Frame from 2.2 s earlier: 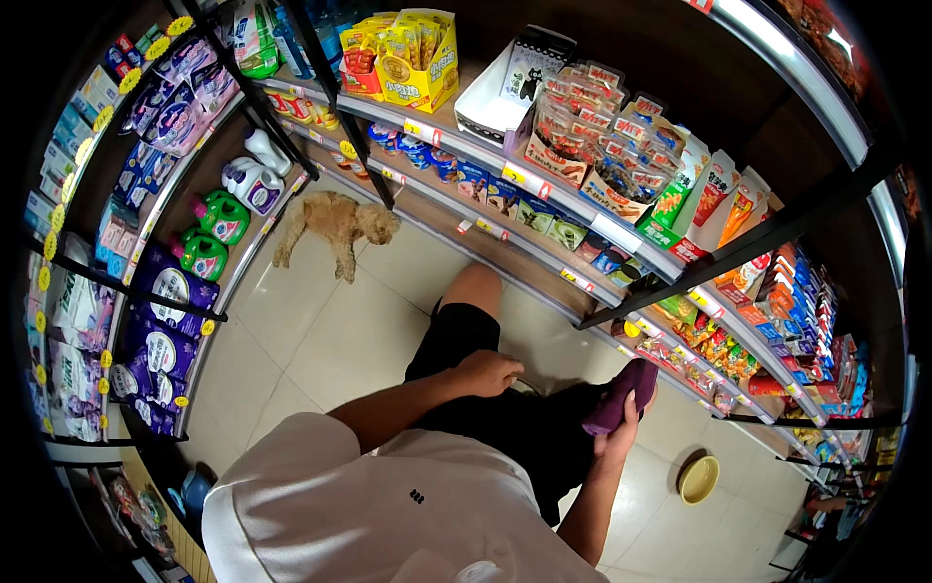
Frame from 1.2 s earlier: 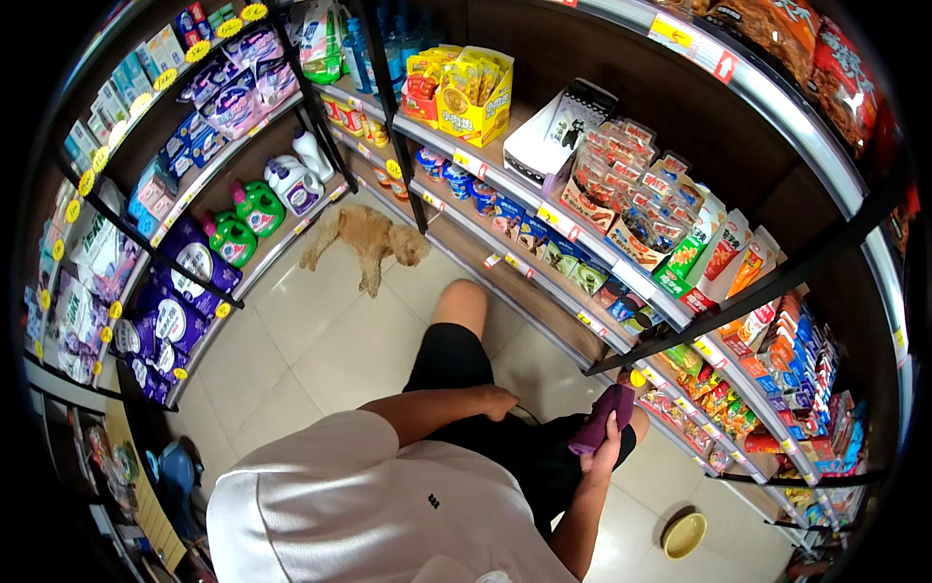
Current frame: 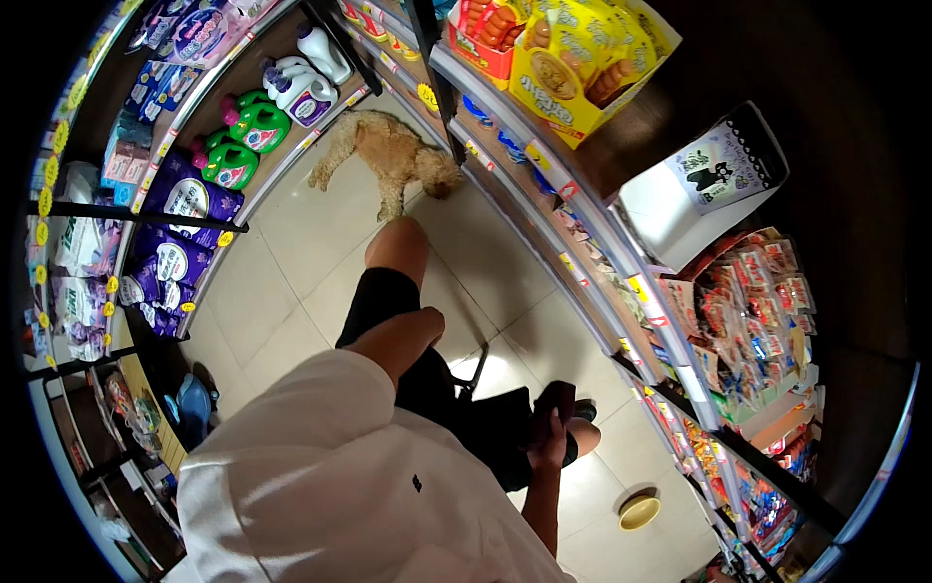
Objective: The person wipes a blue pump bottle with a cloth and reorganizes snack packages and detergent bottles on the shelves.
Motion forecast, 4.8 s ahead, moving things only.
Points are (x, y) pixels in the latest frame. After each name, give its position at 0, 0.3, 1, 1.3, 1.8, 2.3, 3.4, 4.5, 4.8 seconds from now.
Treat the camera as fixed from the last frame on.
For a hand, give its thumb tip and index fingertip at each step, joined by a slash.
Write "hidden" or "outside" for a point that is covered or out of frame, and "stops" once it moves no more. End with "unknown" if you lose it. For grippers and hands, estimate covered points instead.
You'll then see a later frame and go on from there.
purple cloth: (552, 411) (527, 390) (530, 376) (511, 346) (473, 291) (449, 252) (437, 248) (305, 121) (312, 110)
black metal-frame stool: (472, 373) (454, 362) (452, 356) (451, 353) (417, 290) (403, 250) (413, 259) hidden hidden
left hand: (432, 358)/(427, 349) (429, 354)/(423, 346) (434, 360)/(437, 355) (430, 374)/(432, 372) (386, 313)/(387, 312) (382, 259)/(386, 258) (372, 276)/(374, 275) (309, 151)/(332, 139) (297, 125)/(324, 117)
right hand: (558, 412)/(548, 404) (533, 387)/(524, 382) (532, 377)/(532, 361) (509, 349)/(517, 332) (466, 293)/(469, 287) (454, 245)/(455, 242) (437, 241)/(448, 235) (291, 147)/(310, 129) (319, 138)/(333, 123)

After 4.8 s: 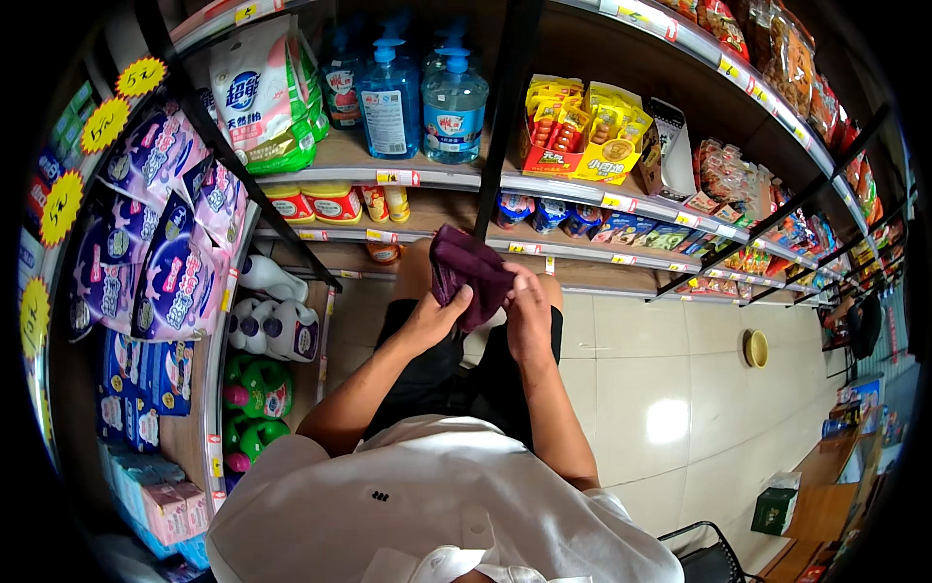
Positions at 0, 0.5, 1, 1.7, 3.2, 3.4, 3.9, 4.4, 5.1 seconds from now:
purple cloth: (469, 273) (507, 278) (498, 310) (629, 335) (630, 369) (628, 367) stops
left hand: (471, 291)/(476, 275) (506, 268)/(506, 255) (505, 274)/(507, 259) (556, 308)/(561, 306) (594, 338)/(584, 338) (606, 338)/(590, 339) (624, 328)/(603, 331) (621, 328)/(606, 326) (587, 349)/(580, 343)
right hand: (518, 280)/(505, 267) (542, 279)/(526, 275) (512, 320)/(498, 297) (657, 365)/(649, 308) (653, 385)/(649, 352) (653, 382)/(650, 350) unknown

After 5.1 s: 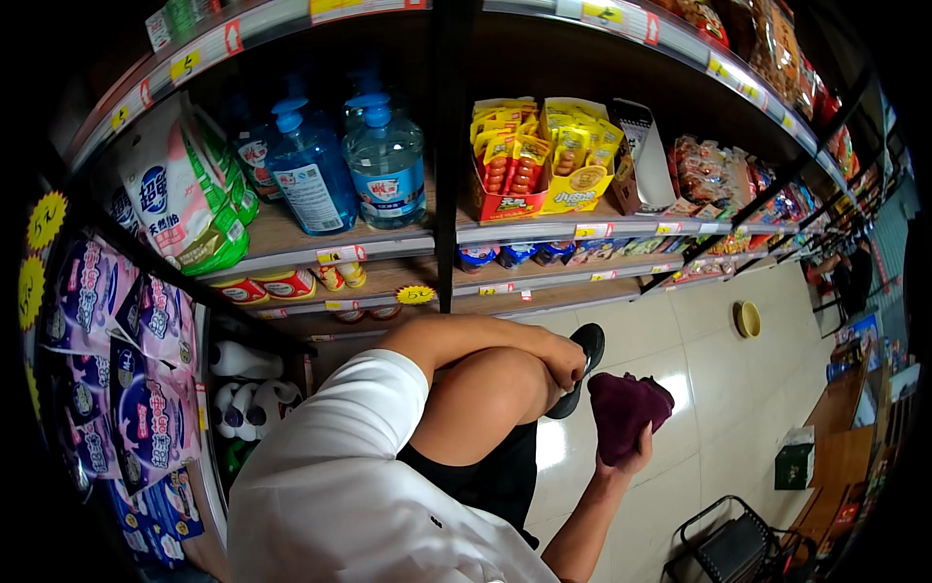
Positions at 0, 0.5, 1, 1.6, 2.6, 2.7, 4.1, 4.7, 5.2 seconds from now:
purple cloth: (626, 412) (639, 412) (653, 433) (518, 351) (538, 327) (550, 326) (595, 320) (610, 322) (567, 330)
clear pump bottle with blue label: (384, 168) (384, 168) (384, 168) (393, 169) (390, 245) (400, 258) (526, 307) (544, 309) (531, 302)
left hand: (583, 394)/(574, 387) (569, 396)/(561, 386) (522, 303)/(504, 318) (389, 137)/(352, 114) (359, 146)/(363, 133) (383, 166)/(385, 149) (519, 378)/(506, 275) (546, 363)/(514, 286) (542, 364)/(511, 288)
right hand: (652, 426)/(641, 386) (662, 427)/(653, 392) (673, 450)/(669, 419) (550, 360)/(536, 319) (545, 346)/(550, 301) (556, 349)/(563, 301) (573, 349)/(591, 299) (580, 321)/(598, 299) (536, 355)/(550, 323)

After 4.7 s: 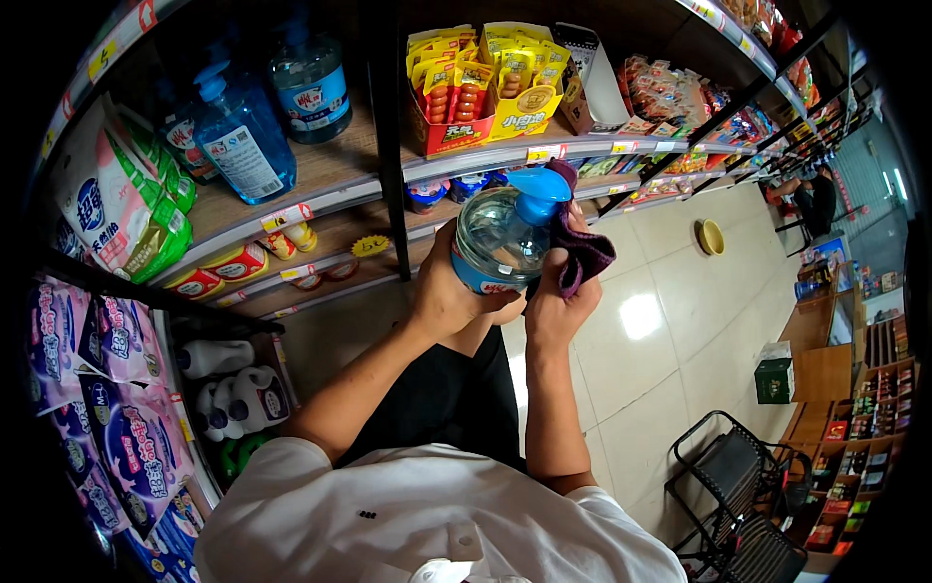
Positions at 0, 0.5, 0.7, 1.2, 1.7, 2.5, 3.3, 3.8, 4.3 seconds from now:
purple cloth: (578, 240) (534, 253) (507, 242) (490, 217) (501, 226) (576, 238) (516, 178) (523, 190) (526, 213)
clear pump bottle with blue label: (504, 238) (489, 232) (509, 212) (543, 213) (561, 223) (505, 234) (497, 250) (485, 263) (487, 254)
left hand: (516, 293)/(469, 218) (512, 294)/(466, 220) (495, 277)/(478, 231) (491, 279)/(477, 237) (495, 282)/(478, 238) (510, 293)/(472, 214) (497, 310)/(440, 214) (507, 250)/(509, 206) (518, 223)/(519, 184)
right hand: (547, 242)/(562, 217) (505, 285)/(515, 249) (491, 294)/(480, 254) (470, 265)/(455, 221) (475, 280)/(462, 247) (563, 268)/(563, 200) (556, 192)/(518, 177) (538, 204)/(501, 191) (519, 221)/(496, 214)

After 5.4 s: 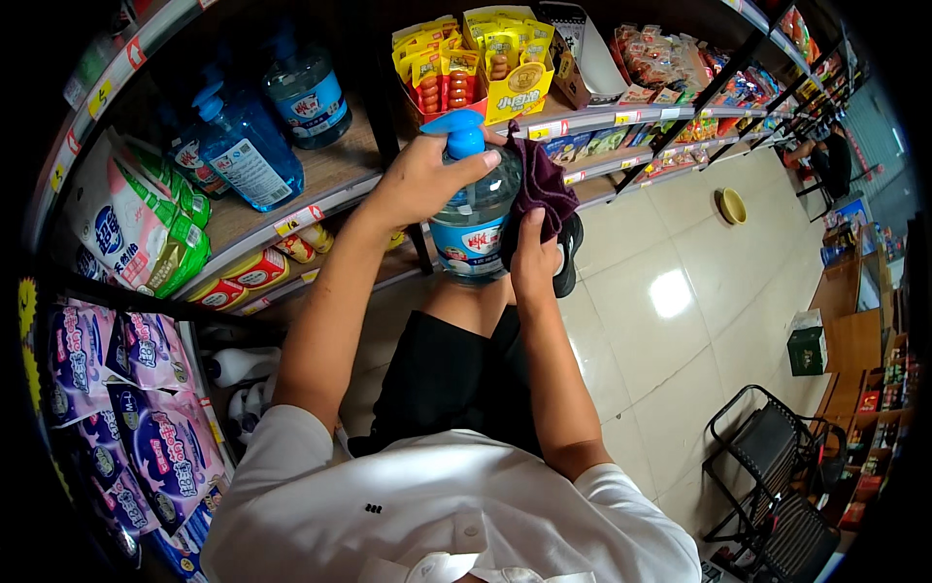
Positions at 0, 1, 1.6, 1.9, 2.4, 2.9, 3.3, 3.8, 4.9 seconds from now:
purple cloth: (539, 197) (559, 218) (526, 261) (533, 257) (589, 234) (574, 208) (511, 246) (532, 222) (559, 226)
clear pump bottle with blue label: (475, 208) (504, 220) (497, 230) (510, 218) (537, 249) (512, 224) (515, 193) (516, 195) (515, 236)
left hand: (496, 162)/(499, 144) (558, 178)/(543, 169) (520, 199)/(545, 156) (546, 183)/(565, 164) (574, 239)/(562, 193) (557, 184)/(540, 173) (556, 146)/(520, 151) (571, 157)/(523, 164) (507, 289)/(506, 171)
right hand: (533, 209)/(516, 187) (543, 233)/(549, 216) (491, 290)/(504, 257) (520, 284)/(527, 251) (584, 240)/(566, 215) (576, 210)/(555, 183) (466, 282)/(479, 255) (498, 249)/(514, 213) (535, 242)/(507, 181)

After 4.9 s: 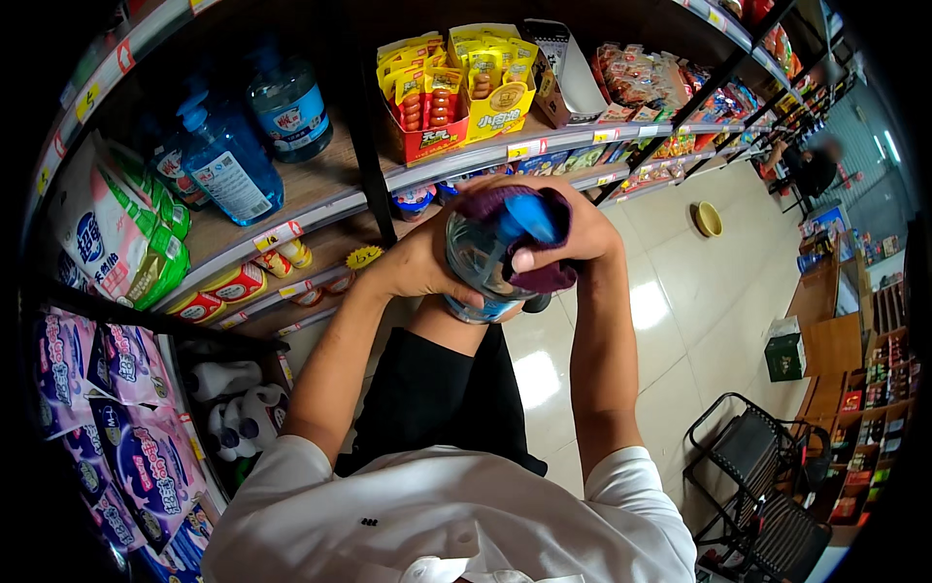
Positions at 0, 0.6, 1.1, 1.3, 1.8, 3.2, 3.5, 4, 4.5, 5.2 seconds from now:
purple cloth: (536, 248) (510, 237) (513, 200) (485, 190) (497, 259) (522, 208) (528, 247) (522, 239) (510, 284) (556, 253)
clear pump bottle with blue label: (492, 257) (485, 246) (462, 245) (454, 248) (439, 240) (459, 240) (477, 229) (465, 234) (484, 238) (501, 284)
left hand: (484, 310)/(483, 191) (515, 301)/(456, 226) (471, 315)/(445, 219) (466, 319)/(439, 231) (468, 306)/(427, 235) (499, 306)/(443, 216) (495, 283)/(456, 217) (454, 212)/(455, 178) (479, 198)/(472, 174) (506, 326)/(460, 239)
right hand: (512, 264)/(485, 203) (469, 227)/(493, 183) (491, 219)/(472, 168) (491, 178)/(466, 166) (491, 215)/(470, 216) (524, 202)/(505, 166) (475, 259)/(523, 196) (476, 270)/(511, 204) (460, 302)/(503, 244) (522, 308)/(536, 208)

